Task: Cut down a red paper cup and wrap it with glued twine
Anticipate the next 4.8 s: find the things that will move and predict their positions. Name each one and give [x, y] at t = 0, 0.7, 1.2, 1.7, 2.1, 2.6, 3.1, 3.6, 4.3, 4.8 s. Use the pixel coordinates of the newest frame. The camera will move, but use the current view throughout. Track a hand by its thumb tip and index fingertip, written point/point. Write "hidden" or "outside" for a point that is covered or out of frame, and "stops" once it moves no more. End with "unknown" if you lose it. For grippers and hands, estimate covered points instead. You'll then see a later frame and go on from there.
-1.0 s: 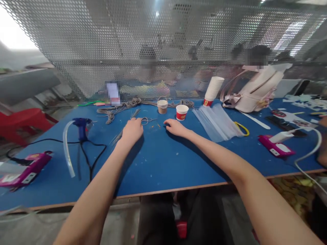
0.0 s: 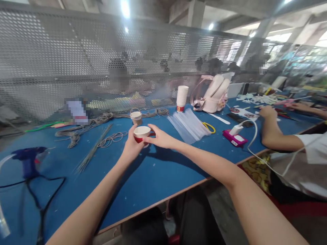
red and white paper cup: [142, 135] [138, 142] [141, 144] [139, 144] [138, 147] [134, 143] [130, 138] [140, 149] [140, 147] [139, 147]
scissors with red and yellow handles: [207, 127] [203, 125] [205, 117] [211, 115] [165, 134] [168, 146] stops
left hand: [148, 140]/[138, 124] [144, 142]/[133, 130] [144, 142]/[137, 134] [139, 141]/[140, 136] [137, 137]/[140, 135] [134, 137]/[126, 128] [137, 138]/[125, 128] [141, 139]/[140, 140] [143, 142]/[142, 146] [145, 143]/[143, 145]
right hand: [143, 139]/[144, 127] [202, 129]/[204, 126] [204, 125]/[210, 119] [204, 110]/[201, 111] [165, 137]/[163, 137] [166, 153]/[164, 141] [168, 151]/[166, 141] stops

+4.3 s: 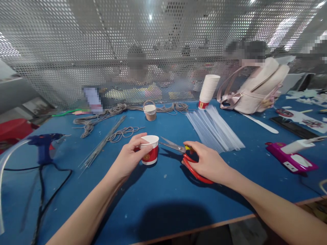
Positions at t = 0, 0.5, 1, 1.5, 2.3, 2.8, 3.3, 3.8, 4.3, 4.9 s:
scissors with red and yellow handles: [185, 153] [185, 153] [185, 155] [184, 154] [183, 158] [182, 159] [182, 159] [182, 160] [183, 161] [185, 157]
left hand: [154, 146]/[152, 150] [157, 147]/[154, 148] [156, 148]/[155, 151] [157, 147]/[156, 150] [157, 147]/[147, 130] [158, 149]/[146, 129] [158, 150]/[146, 130] [158, 149]/[144, 128] [158, 150]/[143, 127] [145, 138]/[145, 136]
right hand: [185, 159]/[183, 145] [186, 158]/[183, 144] [183, 160]/[181, 146] [181, 160]/[180, 145] [179, 164]/[178, 153] [178, 165]/[177, 156] [178, 166]/[178, 157] [178, 165]/[179, 159] [178, 166]/[181, 166] [182, 166]/[179, 151]

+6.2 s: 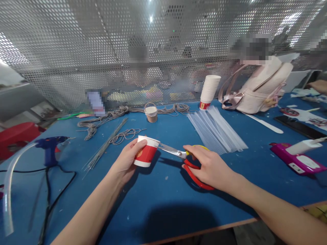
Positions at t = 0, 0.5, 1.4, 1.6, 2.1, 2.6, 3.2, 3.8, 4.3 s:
scissors with red and yellow handles: [186, 157] [186, 158] [184, 163] [184, 163] [183, 162] [184, 164] [184, 163] [184, 164] [184, 166]
left hand: [150, 140]/[150, 141] [152, 140]/[150, 139] [150, 141]/[152, 143] [149, 142]/[151, 144] [152, 142]/[153, 143] [150, 143]/[153, 145] [153, 143]/[154, 146] [152, 144]/[154, 148] [155, 145]/[156, 150]
right hand: [186, 164]/[182, 148] [184, 165]/[181, 151] [181, 173]/[179, 165] [181, 173]/[179, 167] [180, 172]/[177, 164] [180, 174]/[179, 168] [180, 174]/[177, 165] [180, 175]/[178, 168] [180, 176]/[184, 176]

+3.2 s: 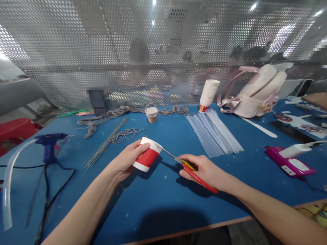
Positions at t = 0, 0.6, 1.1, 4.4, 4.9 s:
scissors with red and yellow handles: [183, 163] [183, 164] [183, 166] [188, 165] [190, 167]
right hand: [179, 173]/[177, 165] [179, 174]/[177, 167] [179, 175]/[183, 175] [185, 177]/[182, 168] [185, 177]/[183, 168]

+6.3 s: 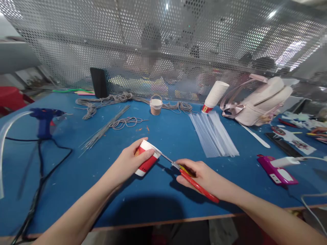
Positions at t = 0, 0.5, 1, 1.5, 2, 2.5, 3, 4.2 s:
red and white paper cup: [147, 159] [148, 160] [149, 162] [149, 163] [149, 163] [149, 167] stops
scissors with red and yellow handles: [180, 169] [183, 174] [183, 175] [184, 176] [186, 178] [188, 180] [188, 182] [186, 179]
left hand: [155, 148]/[148, 139] [156, 153]/[148, 139] [157, 154]/[150, 141] [157, 155]/[151, 141] [157, 154]/[152, 142] [156, 155]/[159, 150] [157, 156]/[160, 152] [159, 158]/[156, 145]
right hand: [176, 179]/[173, 172] [178, 184]/[177, 176] [178, 186]/[177, 176] [179, 188]/[178, 180] [181, 188]/[178, 178] [181, 193]/[178, 183] [181, 194]/[182, 191] [180, 191]/[179, 186]

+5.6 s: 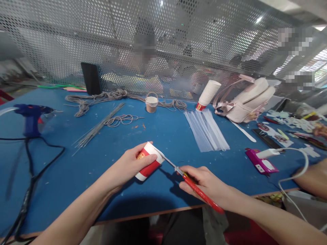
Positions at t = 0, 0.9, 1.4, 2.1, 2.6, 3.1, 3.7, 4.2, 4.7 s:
red and white paper cup: [149, 162] [149, 162] [150, 162] [150, 161] [151, 160] [151, 157] [152, 156] [152, 156] [149, 156]
scissors with red and yellow handles: [183, 175] [182, 173] [182, 174] [181, 173] [181, 171] [181, 172] [179, 171] [179, 170] [181, 172]
left hand: [159, 153]/[158, 147] [159, 154]/[152, 142] [157, 151]/[152, 141] [158, 153]/[151, 141] [159, 156]/[151, 140] [160, 158]/[152, 139] [159, 159]/[152, 139] [159, 159]/[152, 139] [157, 154]/[148, 136]

